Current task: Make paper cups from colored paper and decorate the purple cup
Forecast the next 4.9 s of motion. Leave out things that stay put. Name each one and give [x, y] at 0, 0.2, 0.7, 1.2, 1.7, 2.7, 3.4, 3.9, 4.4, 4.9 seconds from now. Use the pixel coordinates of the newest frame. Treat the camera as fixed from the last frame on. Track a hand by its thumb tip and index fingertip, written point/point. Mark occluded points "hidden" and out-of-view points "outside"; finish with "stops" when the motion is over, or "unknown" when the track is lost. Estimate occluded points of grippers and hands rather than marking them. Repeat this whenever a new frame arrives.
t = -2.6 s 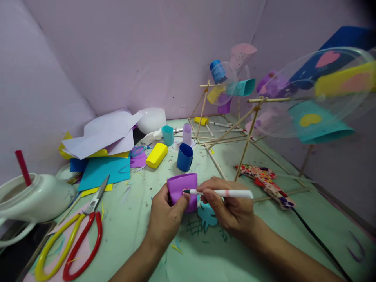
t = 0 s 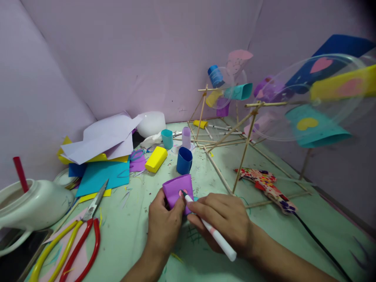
white marker pen: [209, 226] [211, 221] [216, 204] [217, 201] [218, 199] [219, 192] [218, 199] [220, 200] [221, 193] [218, 195]
right hand: [190, 215]/[188, 210] [192, 211]/[188, 208] [200, 199]/[193, 203] [203, 196]/[196, 200] [204, 195]/[196, 199] [205, 189]/[200, 194] [205, 195]/[197, 199] [205, 194]/[198, 199] [209, 189]/[202, 193] [207, 192]/[200, 196]

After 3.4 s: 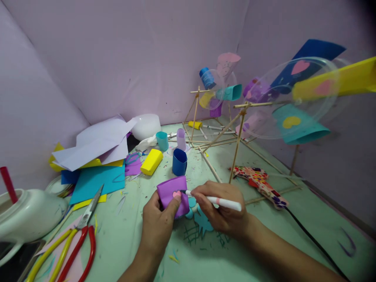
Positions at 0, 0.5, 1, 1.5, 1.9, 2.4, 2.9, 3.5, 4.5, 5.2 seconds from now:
white marker pen: [211, 199] [213, 200] [214, 193] [212, 194] [212, 197] [212, 199] [213, 199] [207, 175] [224, 175] [205, 191]
left hand: [182, 190]/[176, 189] [182, 190]/[176, 189] [183, 190]/[176, 189] [183, 190]/[176, 188] [183, 191]/[176, 189] [182, 191]/[175, 188] [182, 191]/[175, 189] [184, 192]/[176, 188] [186, 194]/[181, 190] [187, 200]/[183, 190]
right hand: [198, 195]/[191, 200] [199, 195]/[192, 200] [203, 189]/[196, 194] [200, 192]/[195, 197] [200, 194]/[195, 198] [202, 196]/[196, 202] [203, 195]/[197, 202] [192, 186]/[196, 167] [211, 176]/[203, 172] [196, 195]/[190, 198]

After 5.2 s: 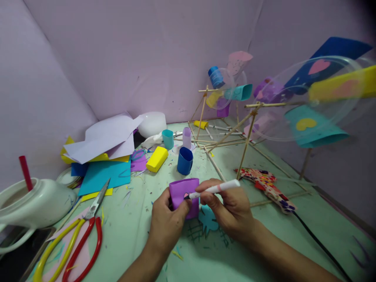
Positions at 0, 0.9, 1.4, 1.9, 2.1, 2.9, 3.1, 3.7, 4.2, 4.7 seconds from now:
purple paper cup: [184, 197] [184, 196] [184, 197] [185, 197] [185, 197] [184, 195] [184, 196] [182, 204] [180, 202] [178, 200]
white marker pen: [213, 190] [220, 182] [214, 187] [212, 188] [213, 185] [207, 184] [208, 185] [205, 192] [240, 169] [218, 200]
small pink paper heart: [187, 197] [188, 197] [189, 198] [188, 197] [188, 197] [186, 196] [187, 196] [187, 207] [183, 202] [182, 200]
left hand: [193, 197]/[188, 188] [194, 192]/[188, 188] [194, 194]/[189, 188] [194, 197]/[189, 186] [195, 194]/[189, 188] [192, 193]/[185, 186] [193, 194]/[186, 186] [189, 201]/[184, 202] [187, 196]/[180, 201] [184, 196]/[177, 198]
right hand: [203, 193]/[197, 196] [208, 185]/[203, 185] [204, 188]/[199, 192] [202, 190]/[198, 195] [205, 187]/[201, 190] [190, 194]/[197, 177] [191, 196]/[198, 178] [188, 202]/[192, 185] [228, 164]/[217, 168] [200, 202]/[196, 208]

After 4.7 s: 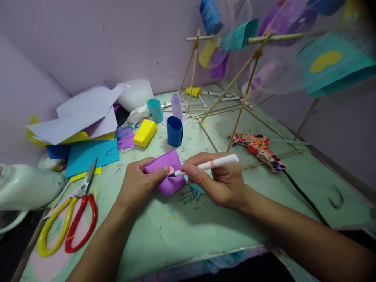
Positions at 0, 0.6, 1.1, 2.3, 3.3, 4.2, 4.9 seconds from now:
purple paper cup: [166, 172] [166, 172] [166, 172] [166, 172] [166, 173] [171, 171] [169, 161]
white marker pen: [206, 166] [203, 173] [206, 170] [207, 166] [206, 171] [198, 154] [213, 142]
left hand: [172, 167]/[166, 169] [173, 167]/[167, 169] [172, 168]/[166, 168] [171, 167]/[164, 171] [171, 167]/[165, 173] [174, 170]/[168, 159] [177, 172]/[169, 157]
right hand: [185, 170]/[182, 177] [183, 176]/[179, 182] [185, 173]/[184, 181] [189, 167]/[184, 176] [189, 173]/[184, 181] [182, 161]/[183, 148] [193, 146]/[201, 136]

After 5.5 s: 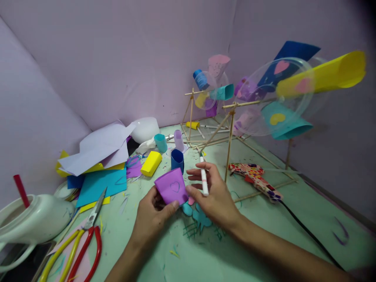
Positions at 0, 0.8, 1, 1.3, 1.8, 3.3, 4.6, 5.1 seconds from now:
purple paper cup: [172, 189] [179, 197] [179, 197] [180, 198] [176, 194] [177, 195] [173, 192] [179, 195]
white marker pen: [203, 174] [207, 185] [207, 185] [206, 185] [225, 173] [213, 187] [207, 176] [193, 187]
left hand: [181, 200]/[172, 183] [186, 209]/[180, 187] [186, 210]/[181, 187] [187, 209]/[182, 188] [183, 207]/[176, 187] [185, 207]/[177, 186] [183, 203]/[173, 186] [179, 209]/[175, 187]
right hand: [188, 186]/[195, 169] [197, 188]/[191, 190] [196, 188]/[191, 189] [196, 188]/[192, 193] [210, 171]/[205, 166] [199, 188]/[194, 190] [190, 185]/[194, 167] [177, 211]/[185, 171]

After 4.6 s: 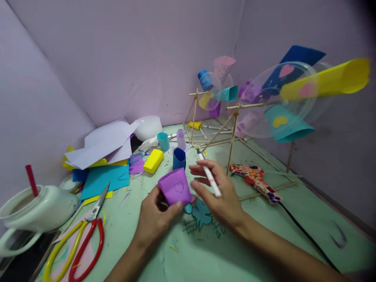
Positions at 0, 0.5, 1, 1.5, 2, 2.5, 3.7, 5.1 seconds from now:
purple paper cup: [175, 189] [180, 192] [179, 192] [183, 187] [173, 183] [187, 193] [172, 188] [156, 186]
white marker pen: [209, 174] [194, 184] [198, 182] [205, 174] [214, 171] [207, 176] [226, 165] [158, 109]
left hand: [184, 200]/[175, 184] [180, 205]/[176, 184] [186, 205]/[176, 184] [186, 208]/[177, 184] [174, 198]/[159, 180] [184, 215]/[178, 186] [171, 202]/[176, 186] [153, 191]/[164, 186]
right hand: [192, 182]/[196, 165] [178, 207]/[187, 169] [181, 205]/[185, 174] [190, 187]/[194, 166] [195, 181]/[203, 162] [187, 200]/[193, 170] [215, 159]/[213, 160] [144, 119]/[145, 128]

